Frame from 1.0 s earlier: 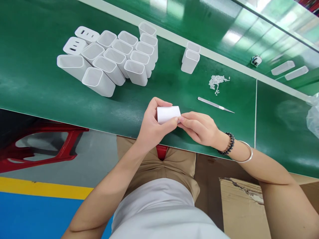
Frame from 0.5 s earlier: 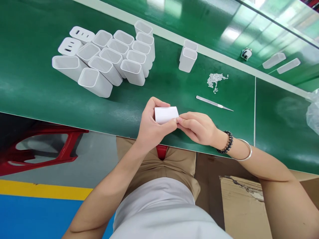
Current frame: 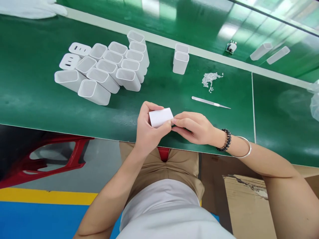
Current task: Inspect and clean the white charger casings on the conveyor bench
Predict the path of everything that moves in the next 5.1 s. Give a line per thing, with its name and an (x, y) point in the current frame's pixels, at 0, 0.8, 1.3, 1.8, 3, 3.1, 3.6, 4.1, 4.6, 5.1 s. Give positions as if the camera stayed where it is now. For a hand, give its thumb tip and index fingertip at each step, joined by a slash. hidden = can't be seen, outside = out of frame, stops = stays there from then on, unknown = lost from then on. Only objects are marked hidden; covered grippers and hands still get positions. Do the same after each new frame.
white charger casing: (161, 118) (165, 116) (166, 114) (166, 115) (166, 116) stops
left hand: (172, 121)/(160, 113) (173, 120)/(165, 110) (172, 118)/(166, 107) (177, 121)/(167, 109) (177, 121)/(168, 110) (178, 121)/(168, 110) (177, 121)/(168, 110) (177, 121)/(169, 110) (176, 122)/(170, 112) (174, 122)/(171, 113)
right hand: (175, 130)/(173, 128) (179, 120)/(178, 122) (199, 90)/(200, 93) (182, 117)/(178, 120) (176, 118)/(178, 116) (176, 118)/(180, 118) (177, 118)/(181, 119) (177, 120)/(180, 120) (177, 123)/(180, 124) (178, 122)/(181, 124)

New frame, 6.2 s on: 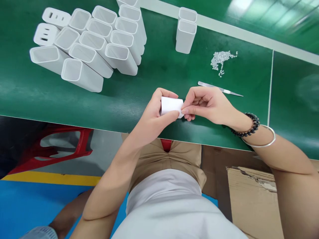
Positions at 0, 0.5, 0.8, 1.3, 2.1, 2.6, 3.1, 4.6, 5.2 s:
left hand: (178, 113)/(175, 101) (178, 112)/(175, 100) (178, 111)/(175, 100) (178, 111)/(175, 100) (180, 112)/(177, 101) (179, 111)/(177, 101) (180, 108)/(177, 99) (177, 104)/(172, 96) (175, 104)/(172, 95)
right hand: (180, 113)/(187, 112) (181, 113)/(185, 110) (181, 113)/(185, 110) (181, 113)/(186, 110) (178, 116)/(186, 111) (178, 117)/(186, 115) (181, 115)/(187, 116) (220, 73)/(226, 75) (217, 74)/(224, 79)

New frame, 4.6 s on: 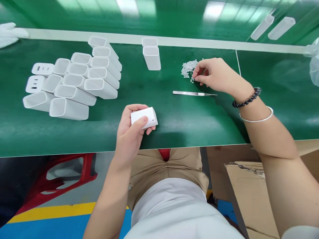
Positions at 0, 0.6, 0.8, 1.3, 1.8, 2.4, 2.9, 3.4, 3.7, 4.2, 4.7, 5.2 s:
left hand: (149, 117)/(146, 110) (148, 117)/(146, 109) (151, 118)/(147, 108) (156, 120)/(147, 109) stops
right hand: (190, 80)/(195, 80) (189, 80)/(196, 83) (193, 78)/(192, 80) (160, 111)/(160, 116) (161, 110)/(160, 115) (160, 111)/(160, 115) (160, 111)/(160, 115) (153, 109)/(160, 109) (149, 113)/(158, 113) (148, 118)/(159, 115) (147, 119)/(159, 115) (145, 118)/(159, 114)

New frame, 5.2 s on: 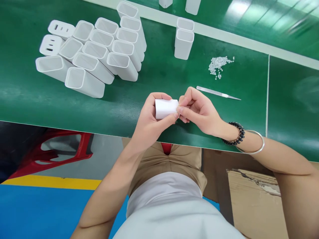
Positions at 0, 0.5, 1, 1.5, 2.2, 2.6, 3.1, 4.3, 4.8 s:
left hand: (179, 115)/(169, 102) (178, 115)/(168, 106) (181, 120)/(168, 110) (182, 124)/(167, 111) (180, 122)/(168, 109) (180, 120)/(169, 108) (182, 124)/(166, 111) (182, 124)/(166, 111) (181, 120)/(167, 109)
right hand: (177, 110)/(187, 108) (180, 116)/(188, 112) (182, 120)/(188, 117) (179, 121)/(187, 119) (180, 121)/(186, 119) (180, 119)/(187, 117) (179, 123)/(186, 121) (178, 122)/(186, 121) (180, 121)/(186, 118)

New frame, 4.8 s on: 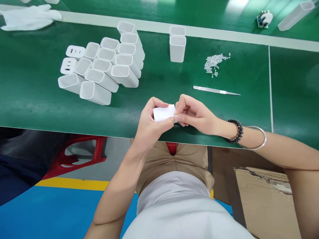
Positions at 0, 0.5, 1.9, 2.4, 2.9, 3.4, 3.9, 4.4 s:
white charger casing: (164, 114) (166, 112) (172, 152) (173, 155) (173, 169) (172, 180) stops
right hand: (174, 119)/(182, 116) (177, 111)/(186, 125) (160, 155)/(168, 148) (162, 154)/(169, 151) (161, 180)/(168, 156) (166, 186)/(168, 186) (170, 184)/(174, 192) (177, 182)/(179, 199)

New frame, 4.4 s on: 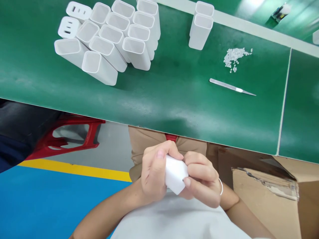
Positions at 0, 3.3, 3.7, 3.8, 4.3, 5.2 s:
white charger casing: (200, 32) (200, 32) (200, 32) (200, 32) (191, 46) (187, 91)
white charger casing: (203, 10) (203, 10) (203, 10) (203, 10) (194, 26) (200, 74)
left hand: (165, 148)/(177, 167) (178, 116)/(180, 119) (179, 114)/(182, 114) (179, 114)/(182, 115) (178, 115)/(181, 118) (196, 94)/(194, 87)
right hand: (187, 177)/(190, 195) (305, 45)/(310, 50) unknown

